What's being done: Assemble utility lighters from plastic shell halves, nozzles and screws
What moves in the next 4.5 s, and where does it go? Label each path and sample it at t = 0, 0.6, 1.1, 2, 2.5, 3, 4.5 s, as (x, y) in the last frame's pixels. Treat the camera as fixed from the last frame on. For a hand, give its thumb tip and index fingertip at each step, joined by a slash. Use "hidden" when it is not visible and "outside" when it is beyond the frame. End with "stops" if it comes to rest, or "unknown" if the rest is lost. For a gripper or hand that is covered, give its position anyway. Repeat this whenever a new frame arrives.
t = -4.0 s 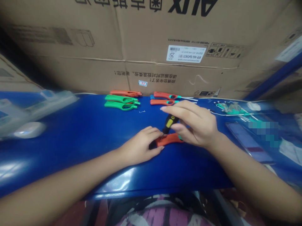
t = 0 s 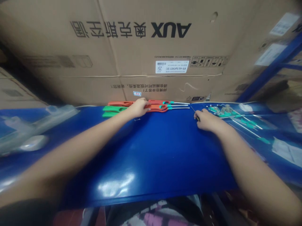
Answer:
green lighter shell half: (115, 109) (115, 109) (121, 110) (157, 144) (156, 132) (156, 138) (156, 136)
green lighter shell half: (115, 110) (115, 110) (121, 111) (157, 147) (156, 138) (162, 151) (157, 149)
left hand: (150, 109)/(151, 108) (145, 105)/(145, 101) (125, 114)/(123, 113) (160, 153)/(161, 146) (154, 142)/(155, 131) (152, 146)/(154, 136) (153, 155)/(157, 142)
right hand: (199, 123)/(195, 119) (193, 118)/(194, 115) (184, 113)/(182, 111) (169, 147)/(168, 148) (170, 132)/(173, 132) (175, 140)/(182, 142) (170, 144)/(170, 143)

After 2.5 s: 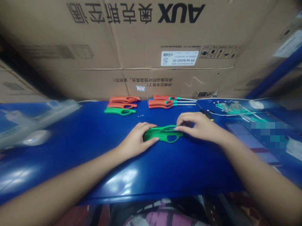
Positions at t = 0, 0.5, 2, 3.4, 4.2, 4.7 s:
green lighter shell half: (163, 129) (162, 136) (163, 134) (160, 131) stops
green lighter shell half: (163, 136) (169, 150) (163, 148) (167, 146) (158, 147) (162, 145)
metal nozzle tube with teal tip and wires: hidden hidden hidden hidden (184, 121) (184, 129)
left hand: (159, 139)/(159, 128) (156, 144)/(158, 133) (158, 153)/(161, 139) (162, 151)/(167, 142) (155, 136)/(156, 127) (157, 141)/(161, 134)
right hand: (176, 129)/(179, 129) (181, 137)/(188, 140) (176, 142)/(175, 140) (248, 117)/(254, 119) (182, 123)/(181, 123) (181, 130)/(179, 130)

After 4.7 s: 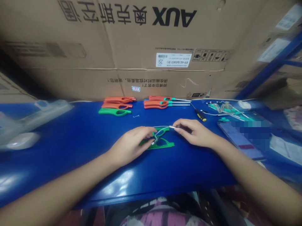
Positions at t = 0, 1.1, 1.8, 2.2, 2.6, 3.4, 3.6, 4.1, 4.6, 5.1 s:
metal nozzle tube with teal tip and wires: (178, 129) (182, 140) (178, 143) (178, 143) (177, 144) (177, 144) (177, 144) (177, 144) (177, 144) hidden
left hand: (153, 141)/(156, 134) (154, 142)/(157, 140) (155, 144)/(157, 143) (154, 144)/(157, 144) (154, 145)/(157, 143) (152, 145)/(155, 146) (153, 145)/(157, 145) (150, 144)/(153, 146) (153, 151)/(154, 145) (153, 153)/(158, 146)
right hand: (176, 130)/(174, 130) (178, 144)/(176, 143) (177, 144)/(179, 147) (172, 144)/(176, 146) (172, 146)/(178, 147) (173, 146)/(182, 147) (173, 147)/(182, 147) (173, 146)/(182, 147) (175, 147)/(178, 146) (162, 145)/(162, 144)

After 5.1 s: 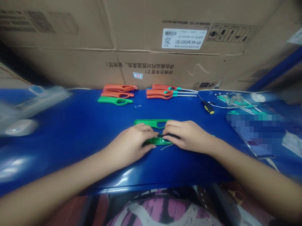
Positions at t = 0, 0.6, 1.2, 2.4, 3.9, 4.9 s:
left hand: (155, 145)/(161, 138) (157, 145)/(161, 139) (157, 144)/(156, 144) (149, 145)/(163, 141) (151, 142)/(160, 143) (151, 143)/(158, 142)
right hand: (165, 138)/(164, 137) (166, 138)/(169, 138) (167, 139)/(169, 140) (175, 139)/(171, 138) (172, 139)/(168, 142) (174, 136)/(170, 132)

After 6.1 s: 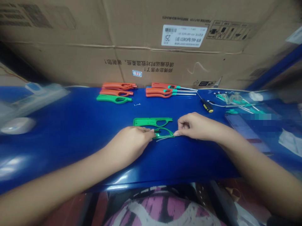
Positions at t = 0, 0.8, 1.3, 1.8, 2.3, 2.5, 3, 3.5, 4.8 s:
metal nozzle tube with teal tip and wires: (179, 134) (178, 134) (189, 133) stops
small teal plastic trigger: (232, 111) (232, 111) (232, 111) (232, 111) (232, 111) (232, 111) (232, 110) (189, 119) (177, 118)
left hand: (151, 138)/(155, 139) (152, 138)/(157, 136) (152, 138)/(157, 136) (154, 138)/(159, 135) (154, 136)/(160, 133) (154, 137)/(159, 134) (154, 136)/(159, 133) (155, 137)/(160, 133) (157, 138)/(161, 131)
right hand: (173, 135)/(184, 134) (172, 137)/(171, 136) (186, 116)/(183, 113) (224, 102)/(228, 102) (218, 97)/(221, 97) (217, 99)/(220, 101) (231, 111)/(232, 110) (186, 116)/(186, 118) (181, 121)/(182, 123)

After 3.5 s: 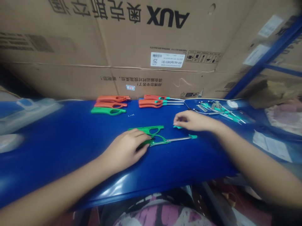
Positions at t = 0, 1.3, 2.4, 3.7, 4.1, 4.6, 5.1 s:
small teal plastic trigger: (177, 126) (167, 126) (154, 141) (154, 143) stops
left hand: (148, 145)/(152, 141) (150, 146)/(153, 139) (150, 148)/(152, 142) (150, 148)/(154, 139) (155, 147)/(155, 142) stops
right hand: (175, 124)/(175, 125) (171, 129)/(172, 130) (160, 143)/(163, 146) (163, 146)/(165, 149) (159, 148)/(161, 150) (159, 149)/(156, 142) (159, 148)/(156, 142)

